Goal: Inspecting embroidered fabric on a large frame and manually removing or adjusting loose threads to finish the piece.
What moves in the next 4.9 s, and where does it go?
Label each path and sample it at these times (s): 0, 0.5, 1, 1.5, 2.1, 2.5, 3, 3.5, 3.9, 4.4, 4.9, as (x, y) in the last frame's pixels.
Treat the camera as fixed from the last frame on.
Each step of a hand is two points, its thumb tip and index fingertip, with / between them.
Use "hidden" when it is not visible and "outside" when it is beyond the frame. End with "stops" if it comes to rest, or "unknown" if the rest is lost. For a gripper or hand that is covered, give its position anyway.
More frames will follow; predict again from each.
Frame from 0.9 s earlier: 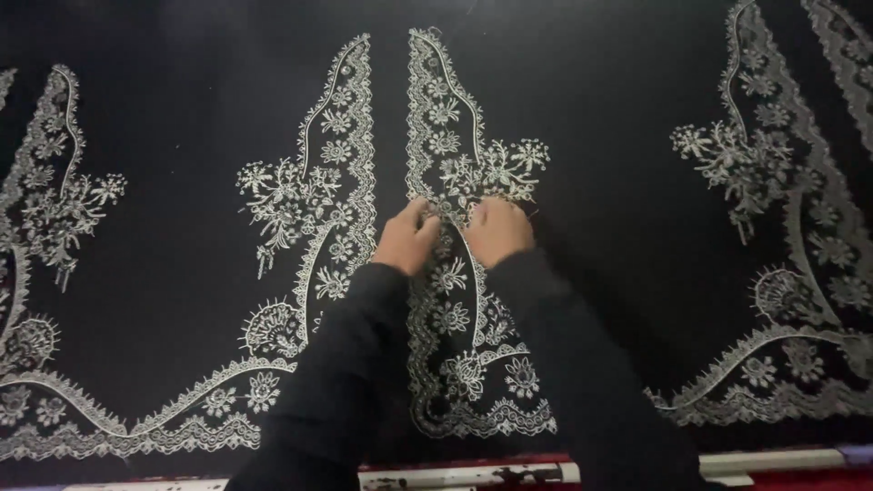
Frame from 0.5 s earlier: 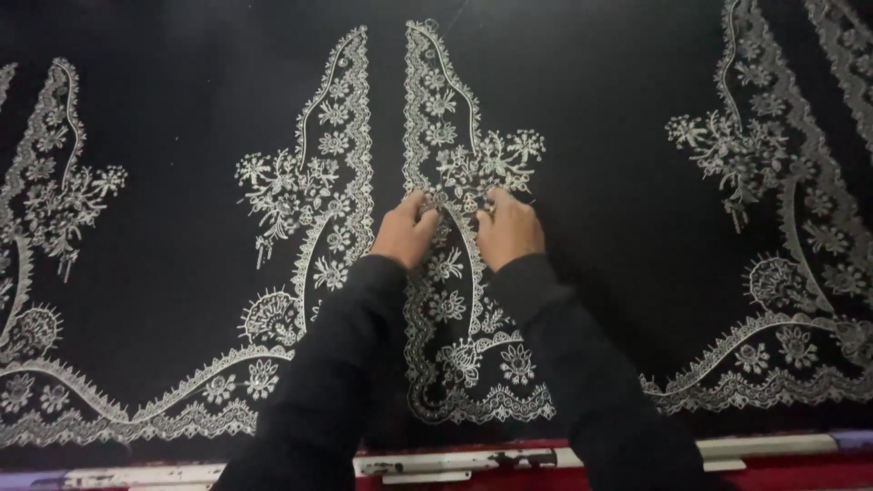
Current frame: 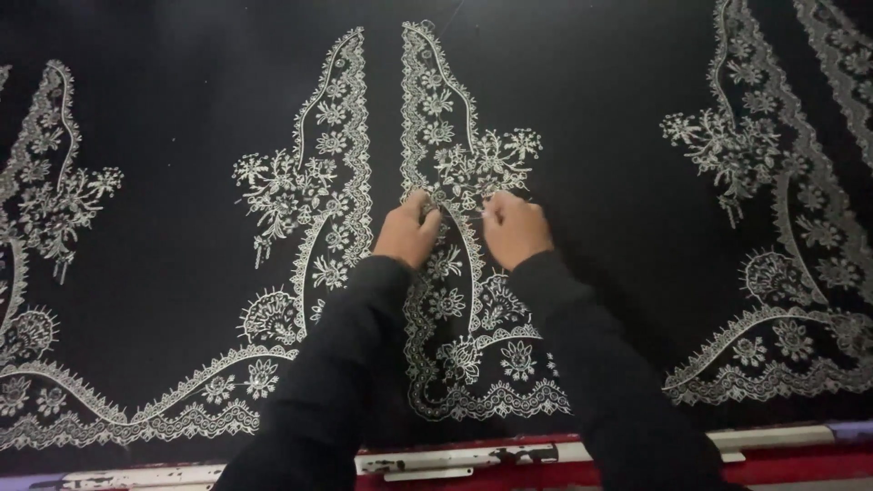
left hand: (437, 218)/(434, 214) (487, 222)/(491, 196) (480, 216)/(473, 236) (459, 196)/(452, 223) (450, 192)/(447, 216) (455, 199)/(451, 213) (455, 202)/(454, 207) (484, 212)/(498, 197) (506, 221)/(515, 197) (486, 207)/(494, 196) (438, 178)/(442, 182)
right hand: (489, 215)/(487, 213) (500, 200)/(494, 200) (490, 209)/(487, 203) (479, 207)/(476, 209) (493, 197)/(495, 188) (477, 202)/(480, 200) (488, 195)/(486, 197) (493, 202)/(489, 203) (511, 205)/(507, 204) (491, 205)/(489, 200) (461, 222)/(459, 185)

